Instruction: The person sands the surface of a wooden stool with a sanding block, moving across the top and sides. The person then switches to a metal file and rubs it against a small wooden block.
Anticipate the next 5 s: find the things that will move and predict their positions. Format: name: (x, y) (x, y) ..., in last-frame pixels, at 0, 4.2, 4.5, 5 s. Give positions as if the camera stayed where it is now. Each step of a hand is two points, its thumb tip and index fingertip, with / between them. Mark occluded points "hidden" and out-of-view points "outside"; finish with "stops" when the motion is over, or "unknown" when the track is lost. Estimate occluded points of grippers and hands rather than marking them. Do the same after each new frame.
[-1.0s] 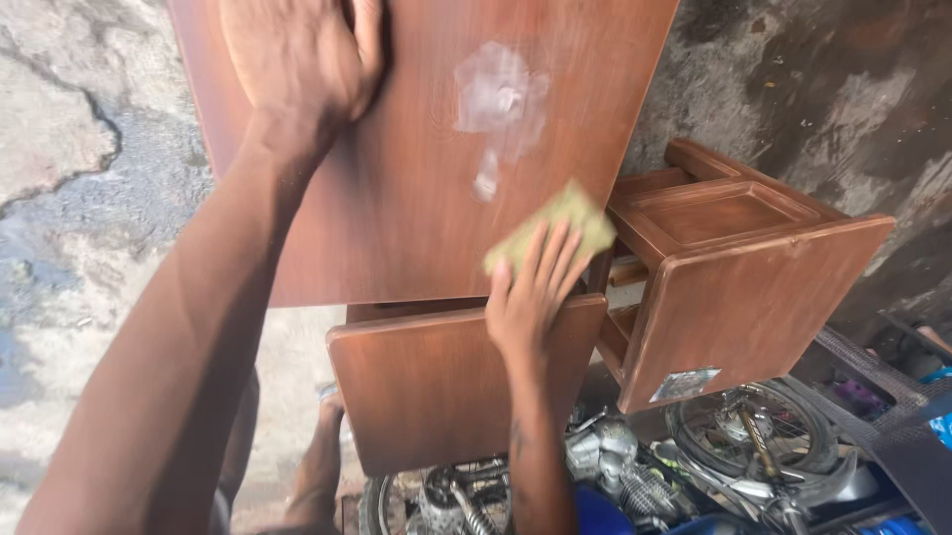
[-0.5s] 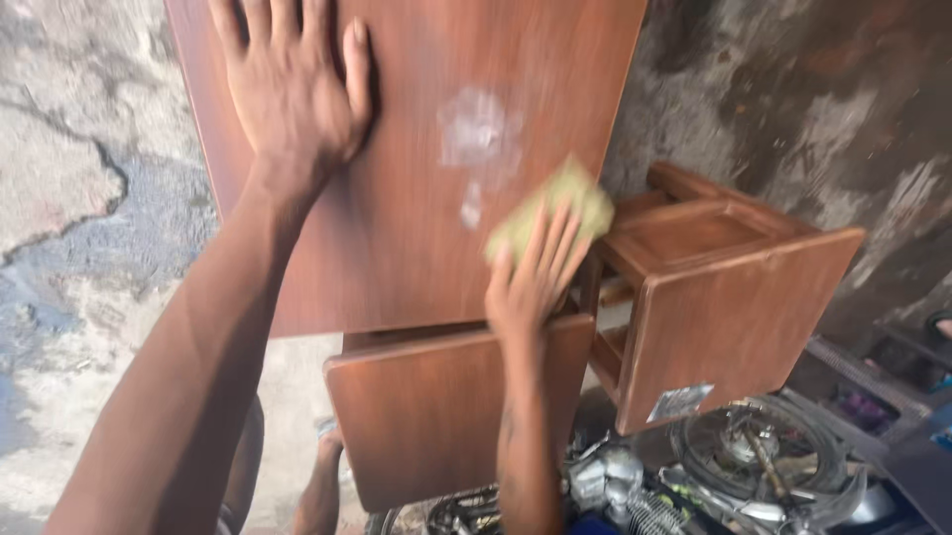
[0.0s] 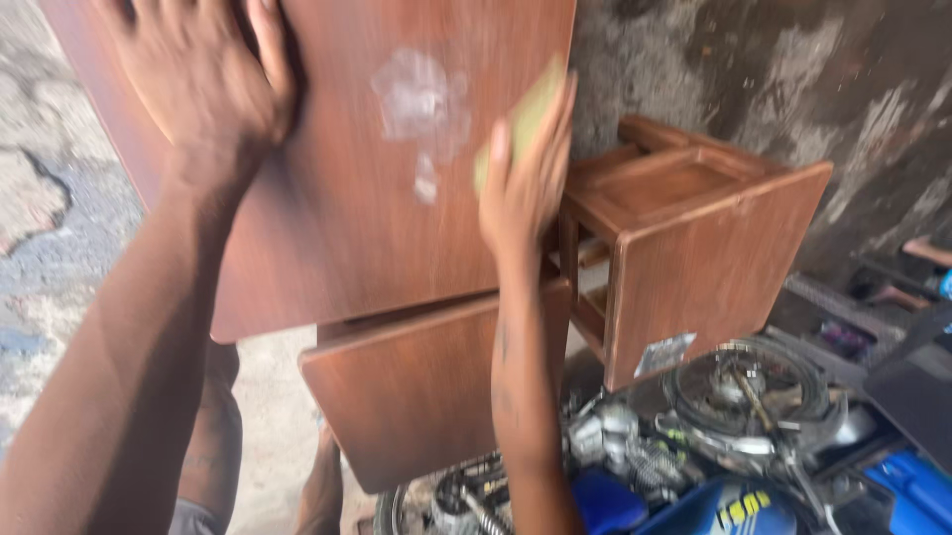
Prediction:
yellow-green folded sandpaper: (522, 128) (413, 356) (497, 439) (510, 470)
left hand: (258, 10)/outside (473, 126)/(474, 115) (513, 285)/(518, 223) (358, 360)/(387, 321)
right hand: (501, 132)/(563, 95) (388, 394)/(404, 362) (478, 458)/(476, 445) (495, 489)/(502, 468)

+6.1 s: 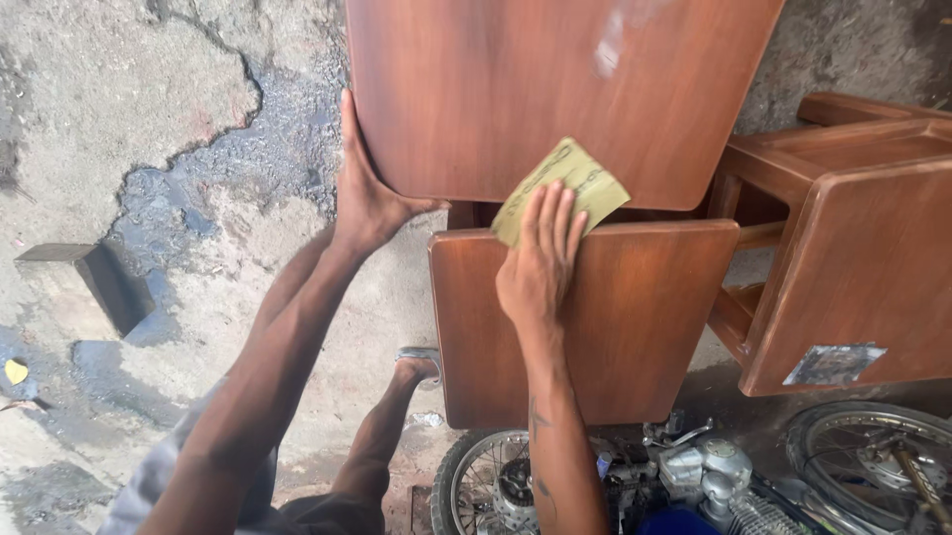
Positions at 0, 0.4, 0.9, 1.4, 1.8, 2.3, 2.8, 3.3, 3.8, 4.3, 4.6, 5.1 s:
yellow-green folded sandpaper: (561, 196) (523, 205) (566, 182) (587, 172) (646, 208) (598, 389) (636, 367) (712, 261) (695, 275) (698, 304) (670, 383) (679, 322)
left hand: (455, 204)/(341, 91) (460, 201)/(341, 81) (469, 194)/(364, 76) (441, 187)/(338, 78) (446, 196)/(373, 86) (598, 245)/(606, 177) (555, 339)/(555, 305) (555, 345)/(557, 309) (561, 350)/(560, 314) (561, 350)/(558, 314) (560, 350)/(559, 313) (552, 342)/(551, 306)
right hand: (527, 231)/(550, 175) (497, 245)/(502, 194) (515, 213)/(537, 163) (528, 210)/(540, 159) (591, 253)/(642, 198) (553, 395)/(594, 378) (602, 370)/(625, 355) (670, 262)/(701, 227) (651, 291)/(677, 255) (653, 314)/(682, 291) (629, 394)/(655, 366) (638, 348)/(664, 317)

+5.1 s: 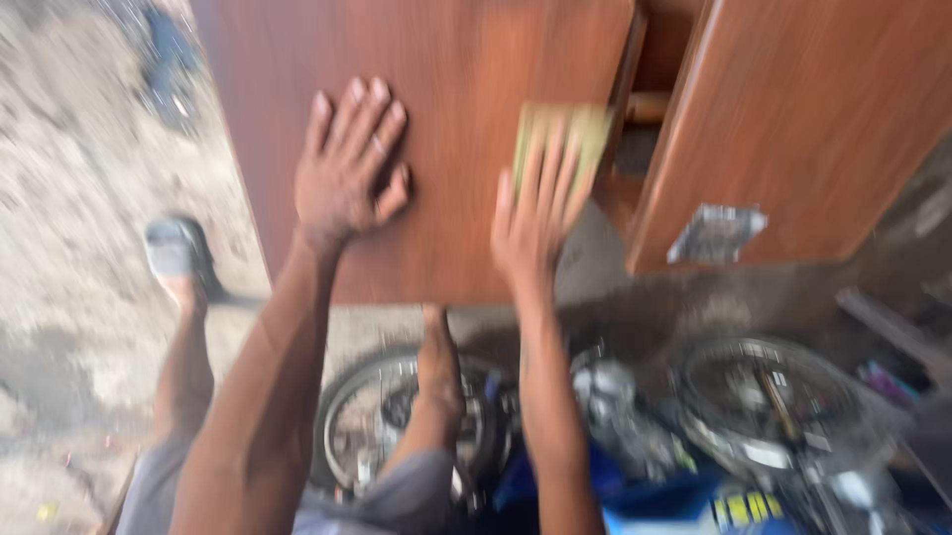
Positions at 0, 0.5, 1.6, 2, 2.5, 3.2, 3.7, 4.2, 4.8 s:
yellow-green folded sandpaper: (561, 156) (591, 114) (543, 96) (475, 258) (459, 287) (464, 103) (451, 128) (522, 198) (556, 196)
left hand: (399, 163)/(395, 101) (407, 185)/(405, 127) (407, 176)/(406, 117) (400, 173)/(402, 115) (393, 176)/(403, 118) (387, 174)/(385, 120) (400, 183)/(383, 117) (396, 167)/(390, 117) (389, 171)/(386, 126)
right hand: (511, 189)/(544, 150) (533, 149)/(565, 109) (490, 102)/(523, 56) (432, 260)/(460, 225) (421, 292)/(444, 257) (416, 123)/(445, 75) (402, 157)/(430, 110) (473, 209)/(516, 181) (505, 216)/(545, 184)

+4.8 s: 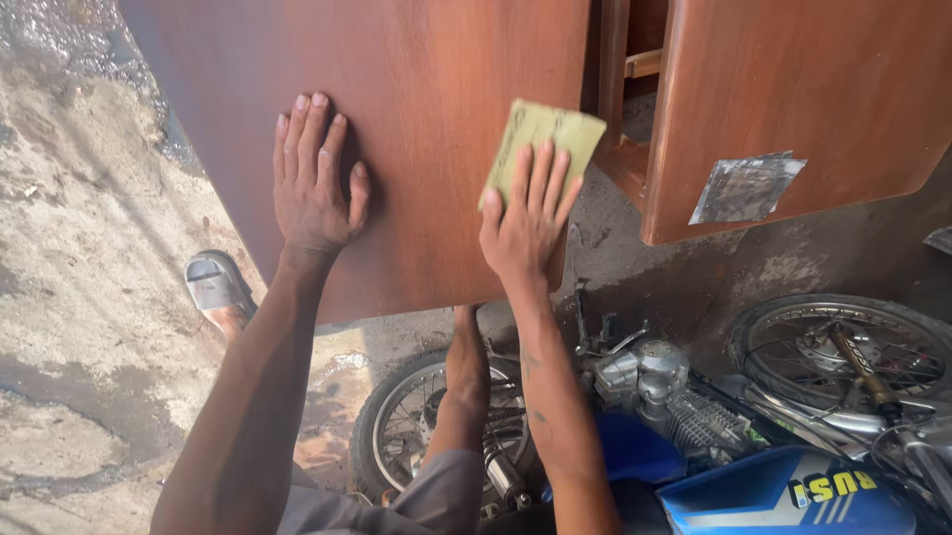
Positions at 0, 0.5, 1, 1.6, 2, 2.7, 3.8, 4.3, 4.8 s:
yellow-green folded sandpaper: (541, 158) (535, 270) (592, 351) (485, 306) (425, 279) (388, 131) (342, 175) (340, 268) (315, 263)
left hand: (354, 164)/(338, 117) (362, 166)/(344, 119) (587, 201)/(571, 149) (430, 339)/(441, 299) (184, 132)/(171, 81) (225, 118)/(226, 118) (191, 106)/(223, 120) (183, 122)/(217, 135) (187, 111)/(223, 116)
right hand: (491, 190)/(528, 147) (474, 301)/(527, 257) (571, 361)/(576, 349) (461, 336)/(477, 306) (376, 305)/(387, 277) (332, 172)/(342, 110) (288, 196)/(321, 147) (291, 270)/(320, 230) (267, 263)/(295, 217)

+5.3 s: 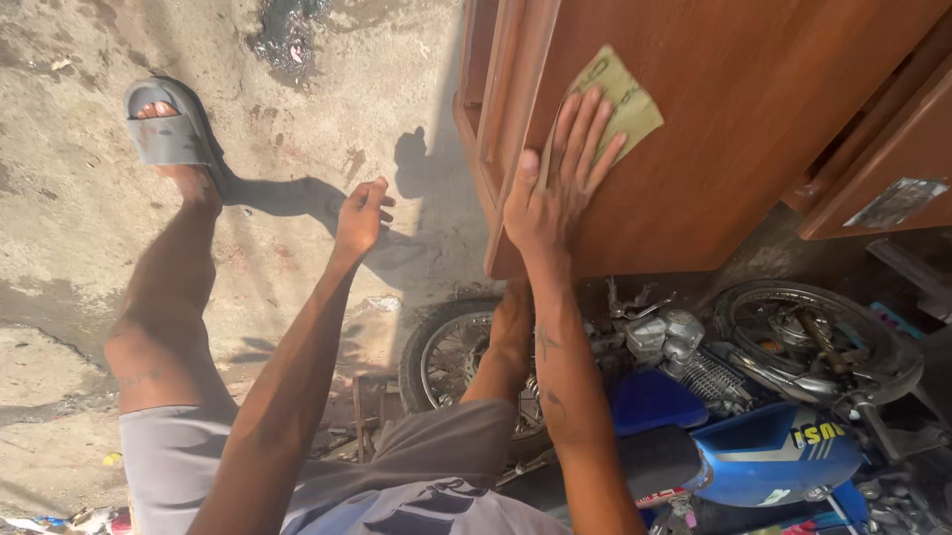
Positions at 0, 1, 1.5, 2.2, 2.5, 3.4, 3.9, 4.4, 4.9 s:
yellow-green folded sandpaper: (604, 113) (577, 113) (605, 64) (654, 204) (727, 27) (688, 264) (820, 135) (696, 296) (734, 267)
left hand: (383, 189)/(389, 192) (255, 175)/(294, 185) (435, 186)/(434, 136) outside outside outside unknown
right hand: (534, 161)/(575, 111) (504, 156)/(537, 104) (527, 93)/(562, 34) (599, 219)/(625, 181) (661, 30)/outside (646, 260)/(671, 228) (759, 158)/(785, 114) (667, 315)/(675, 284) (704, 261)/(728, 238)

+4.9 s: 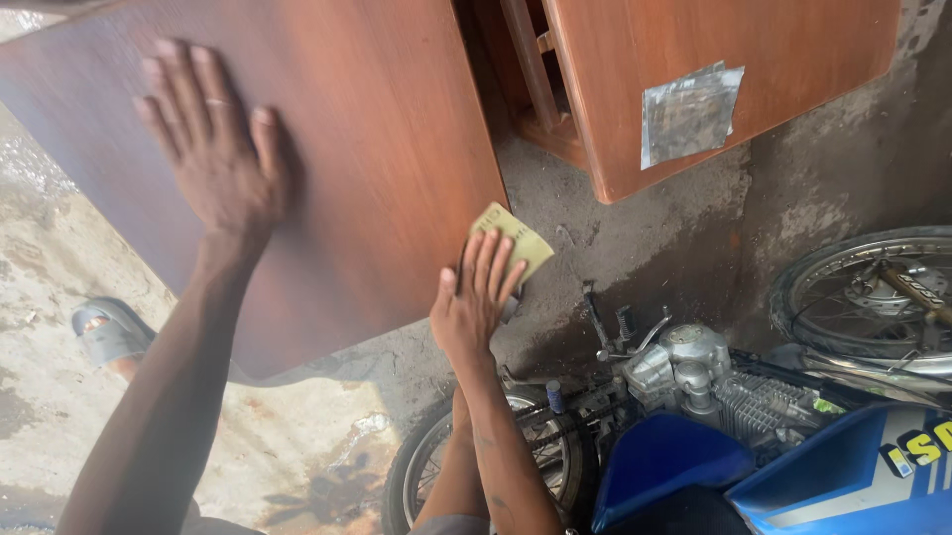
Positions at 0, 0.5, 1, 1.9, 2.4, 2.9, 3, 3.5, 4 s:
yellow-green folded sandpaper: (506, 250) (432, 14) (551, 338) (699, 255) (662, 253) (754, 66) (700, 81) outside outside
stained flat metal scraper blades: (690, 114) (690, 114) (690, 114) (704, 105) outside hidden hidden hidden hidden
left hand: (283, 123)/(225, 66) (235, 71)/(144, 17) (229, 61)/(135, 7) (720, 139)/(689, 77) outside outside outside (415, 26)/outside outside
right hand: (449, 259)/(483, 221) (373, 76)/(388, 8) (536, 327)/(535, 304) (707, 252)/(701, 288) (676, 248)/(675, 273) (710, 119)/(735, 69) (646, 126)/(674, 76) outside outside

